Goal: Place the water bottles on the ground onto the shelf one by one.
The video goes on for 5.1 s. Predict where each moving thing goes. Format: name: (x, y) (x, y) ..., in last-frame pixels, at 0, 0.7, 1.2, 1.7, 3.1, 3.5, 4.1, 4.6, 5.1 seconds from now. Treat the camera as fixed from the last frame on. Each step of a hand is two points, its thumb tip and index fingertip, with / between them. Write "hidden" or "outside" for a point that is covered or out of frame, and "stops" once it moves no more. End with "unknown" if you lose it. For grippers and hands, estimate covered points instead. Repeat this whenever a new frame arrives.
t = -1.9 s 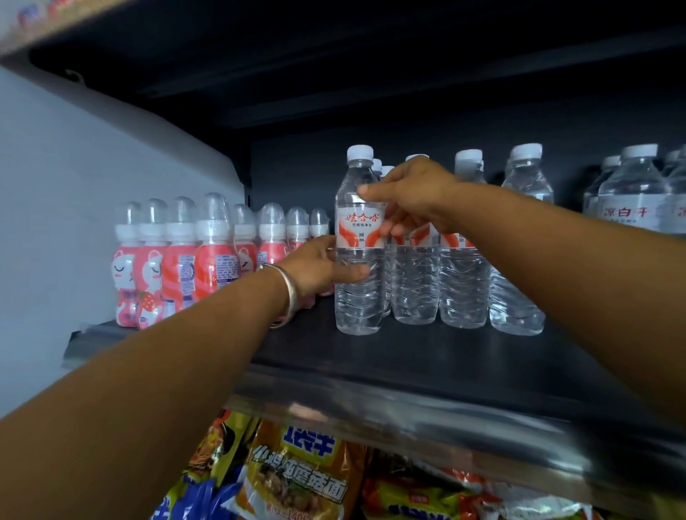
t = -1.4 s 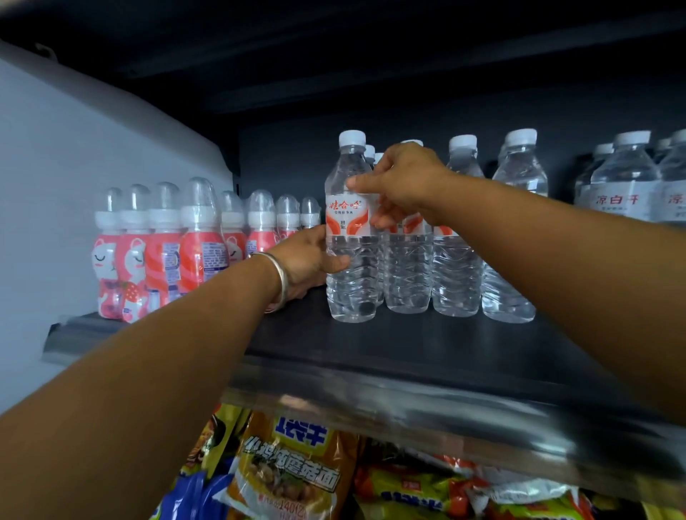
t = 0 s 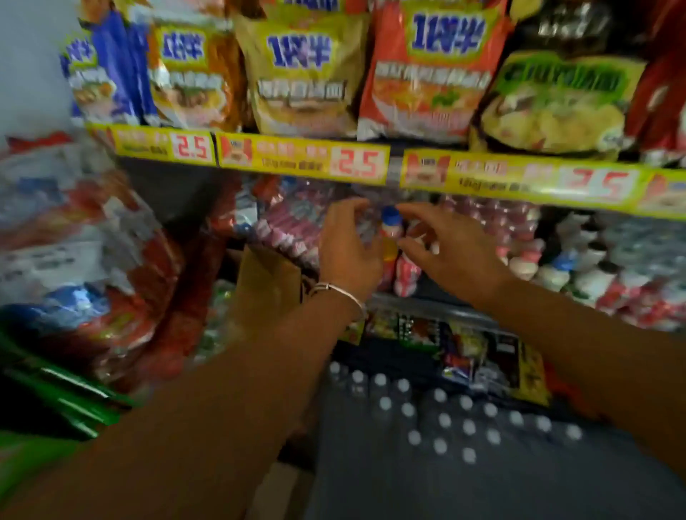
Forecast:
clear water bottle with red-and-white label: (337, 375) (337, 375) (337, 384) (338, 394) hidden hidden outside outside hidden
left hand: (380, 231)/(369, 209) (350, 383)/(339, 369) unknown
right hand: (397, 241)/(394, 207) (383, 375)/(384, 357) (365, 371)/(365, 356) (364, 373)/(363, 360) unknown

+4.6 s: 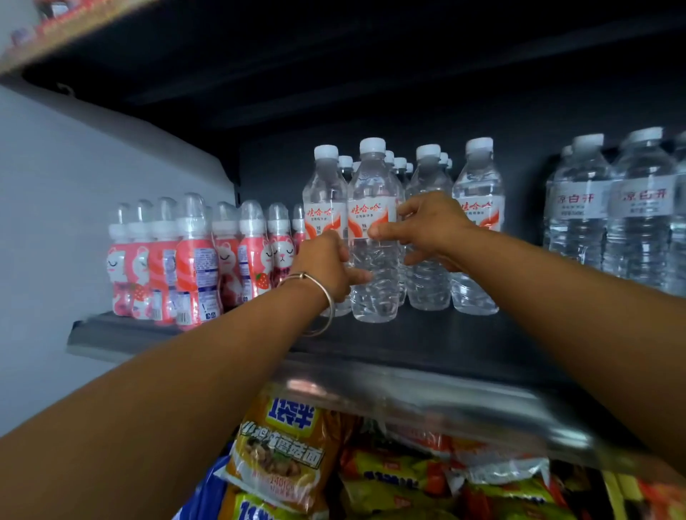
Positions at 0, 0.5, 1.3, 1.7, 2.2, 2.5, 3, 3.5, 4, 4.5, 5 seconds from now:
clear water bottle with red-and-white label: (374, 233) (459, 237) stops
clear water bottle with red-and-white label: outside outside outside outside outside outside outside outside outside (502, 200) (453, 231)
left hand: (376, 277)/(348, 259) (434, 330)/(428, 280) outside outside outside outside outside outside outside/(582, 265) (589, 107)/(495, 147) (436, 231)/(443, 197)
right hand: (363, 232)/(384, 225) (488, 324)/(468, 236) outside outside outside outside outside outside unknown

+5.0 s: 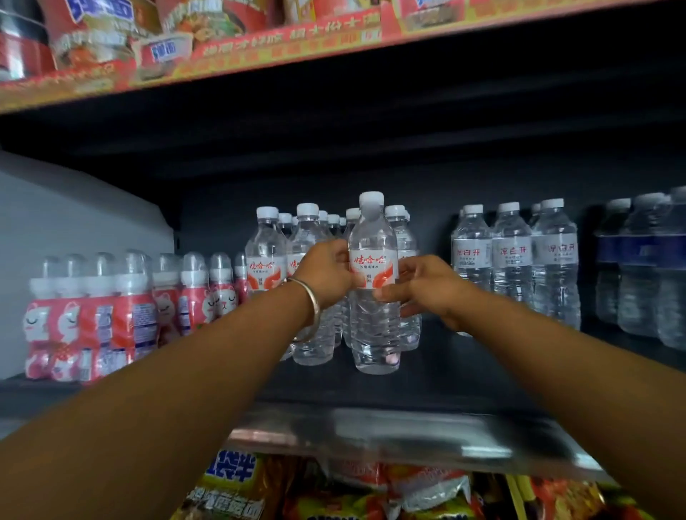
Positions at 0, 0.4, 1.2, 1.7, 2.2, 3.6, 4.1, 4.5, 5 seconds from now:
clear water bottle with red-and-white label: (374, 284) (364, 284) (351, 266) stops
clear water bottle with red-and-white label: outside outside outside outside outside outside outside outside (515, 298)
left hand: (361, 284)/(366, 255) (346, 279)/(345, 263) (357, 315)/(360, 284) outside outside outside outside outside (488, 363)/(458, 309)
right hand: (370, 298)/(376, 282) (358, 296)/(367, 283) (377, 308)/(391, 277) outside outside outside outside outside (491, 203)/(498, 216)

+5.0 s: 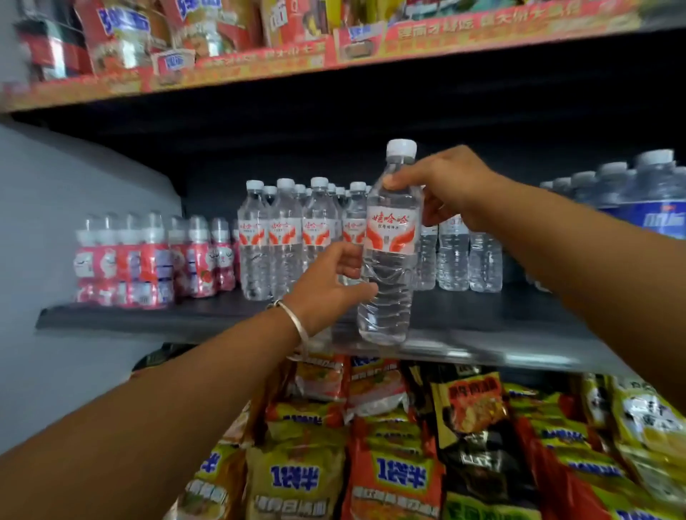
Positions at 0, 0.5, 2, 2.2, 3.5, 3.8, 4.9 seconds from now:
clear water bottle with red-and-white label: (391, 242) (350, 237) stops
left hand: (378, 283)/(368, 252) (348, 260)/(334, 245) (412, 395)/(404, 352) outside/(430, 496) outside outside outside
right hand: (381, 183)/(396, 192) (342, 192)/(355, 197) (443, 411)/(422, 354) outside/(463, 510) outside outside outside

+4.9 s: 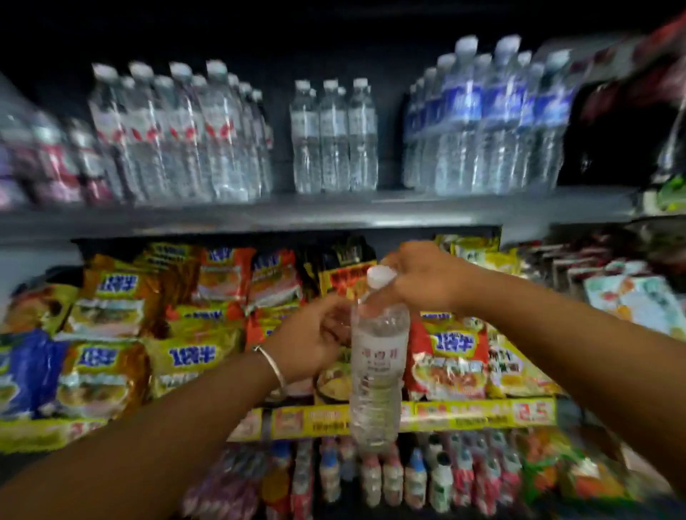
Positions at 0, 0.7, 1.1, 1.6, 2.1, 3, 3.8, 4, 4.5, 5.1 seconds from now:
clear water bottle with white label: (378, 359) (311, 106) (295, 136) (297, 143) (299, 142) (286, 119) hidden hidden hidden hidden
left hand: (335, 345)/(359, 317) (288, 112)/(290, 97) (296, 162)/(284, 148) (304, 183)/(289, 169) (307, 183)/(291, 168) (311, 170)/(302, 144) outside/(328, 500) outside outside outside
right hand: (356, 312)/(380, 304) (291, 32)/(314, 27) (281, 87)/(299, 86) (278, 89)/(295, 93) (280, 87)/(302, 104) (316, 162)/(317, 130) outside outside outside outside

